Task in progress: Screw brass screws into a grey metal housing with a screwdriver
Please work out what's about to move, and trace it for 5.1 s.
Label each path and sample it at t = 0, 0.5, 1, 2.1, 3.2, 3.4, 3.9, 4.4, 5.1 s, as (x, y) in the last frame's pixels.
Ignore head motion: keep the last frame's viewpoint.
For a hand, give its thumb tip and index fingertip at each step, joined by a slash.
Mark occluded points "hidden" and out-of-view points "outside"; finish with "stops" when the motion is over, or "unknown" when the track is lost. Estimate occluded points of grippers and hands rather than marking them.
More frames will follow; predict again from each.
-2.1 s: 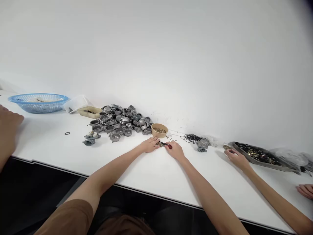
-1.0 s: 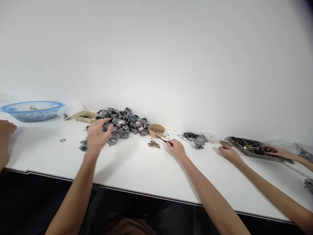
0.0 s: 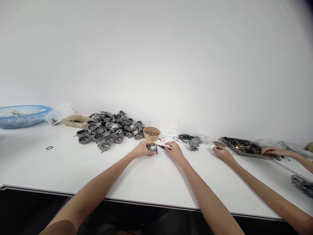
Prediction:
red-handled screwdriver: (165, 148) (161, 146) (158, 145) (159, 146) hidden hidden hidden hidden (161, 147)
grey metal housing body: (120, 149) (152, 151) (150, 153) stops
grey metal bowl cover: (105, 146) (105, 146) (105, 144) (122, 143) (155, 139) (153, 143) (151, 147) stops
right hand: (166, 146)/(165, 144) (155, 149)/(154, 142) (156, 148)/(155, 149) (156, 148)/(155, 147) (157, 145)/(160, 138) (154, 149)/(157, 142) (154, 152)/(155, 146) (153, 154)/(155, 148) (158, 147)/(157, 141)

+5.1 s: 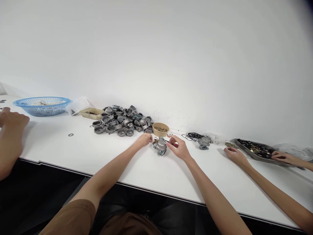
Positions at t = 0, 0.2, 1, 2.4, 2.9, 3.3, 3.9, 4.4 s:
small brass screw: hidden (152, 136) (159, 138) hidden hidden hidden hidden hidden
small brass screw: hidden hidden hidden hidden hidden (157, 133) (165, 138) (168, 136)
left hand: (151, 141)/(152, 142) (152, 138)/(152, 139) (159, 140)/(159, 138) (151, 138)/(154, 138) (151, 141)/(153, 143) (156, 135)/(158, 136) (165, 139)/(166, 139) (166, 142)/(162, 137)
right hand: (168, 143)/(167, 138) (169, 142)/(168, 137) (171, 139)/(169, 137) (168, 145)/(167, 146) (170, 141)/(168, 139) (171, 139)/(170, 135) (167, 140)/(165, 139) (171, 137)/(170, 137)

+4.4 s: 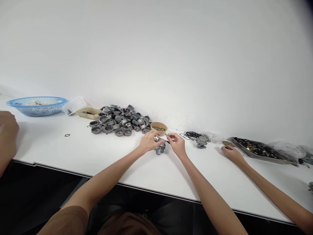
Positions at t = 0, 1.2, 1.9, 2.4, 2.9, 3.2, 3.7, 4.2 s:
small brass screw: (166, 135) (166, 139) (165, 143) stops
left hand: (164, 141)/(160, 136) (162, 151)/(162, 139) (162, 153)/(164, 137) (163, 150)/(164, 137) (166, 150)/(163, 137) (166, 151)/(163, 138) (165, 150)/(162, 137) (165, 147)/(161, 136)
right hand: (169, 137)/(168, 137) (173, 141)/(171, 138) (167, 143)/(165, 143) (168, 144)/(169, 145) stops

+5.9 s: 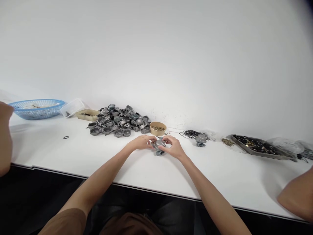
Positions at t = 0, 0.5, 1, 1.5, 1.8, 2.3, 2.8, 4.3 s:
red-handled screwdriver: hidden hidden (171, 142) (177, 135) (185, 136) (179, 140) (177, 140) (175, 139)
left hand: (153, 148)/(157, 142) (157, 137)/(159, 136) (163, 150)/(166, 139) (163, 152)/(162, 140) (163, 152)/(162, 144) (162, 155)/(160, 145) (161, 154)/(159, 144) (162, 147)/(158, 144)
right hand: (159, 146)/(162, 142) (164, 140)/(163, 141) (171, 144)/(170, 140) (179, 136)/(180, 133) (190, 134)/(193, 131) (184, 137)/(185, 133) (182, 138)/(182, 134) (178, 135)/(177, 132)

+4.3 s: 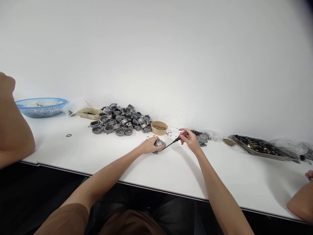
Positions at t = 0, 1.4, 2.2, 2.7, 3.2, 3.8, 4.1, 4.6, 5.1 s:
right hand: (180, 134)/(180, 132) (178, 138)/(181, 137) (179, 138)/(179, 136) (179, 137)/(178, 137) (178, 135)/(179, 139) (181, 133)/(182, 135) stops

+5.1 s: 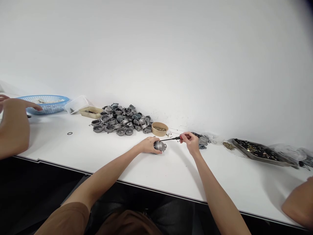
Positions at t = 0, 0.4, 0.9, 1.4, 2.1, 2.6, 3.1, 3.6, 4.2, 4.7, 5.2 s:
right hand: (182, 134)/(182, 136) (182, 134)/(182, 136) (181, 135)/(181, 135) (181, 135)/(180, 134) (180, 135)/(179, 139) (179, 137)/(178, 138) (180, 137)/(179, 139) (178, 138)/(178, 140) (177, 138)/(177, 139) (177, 138)/(179, 141) (180, 136)/(181, 139)

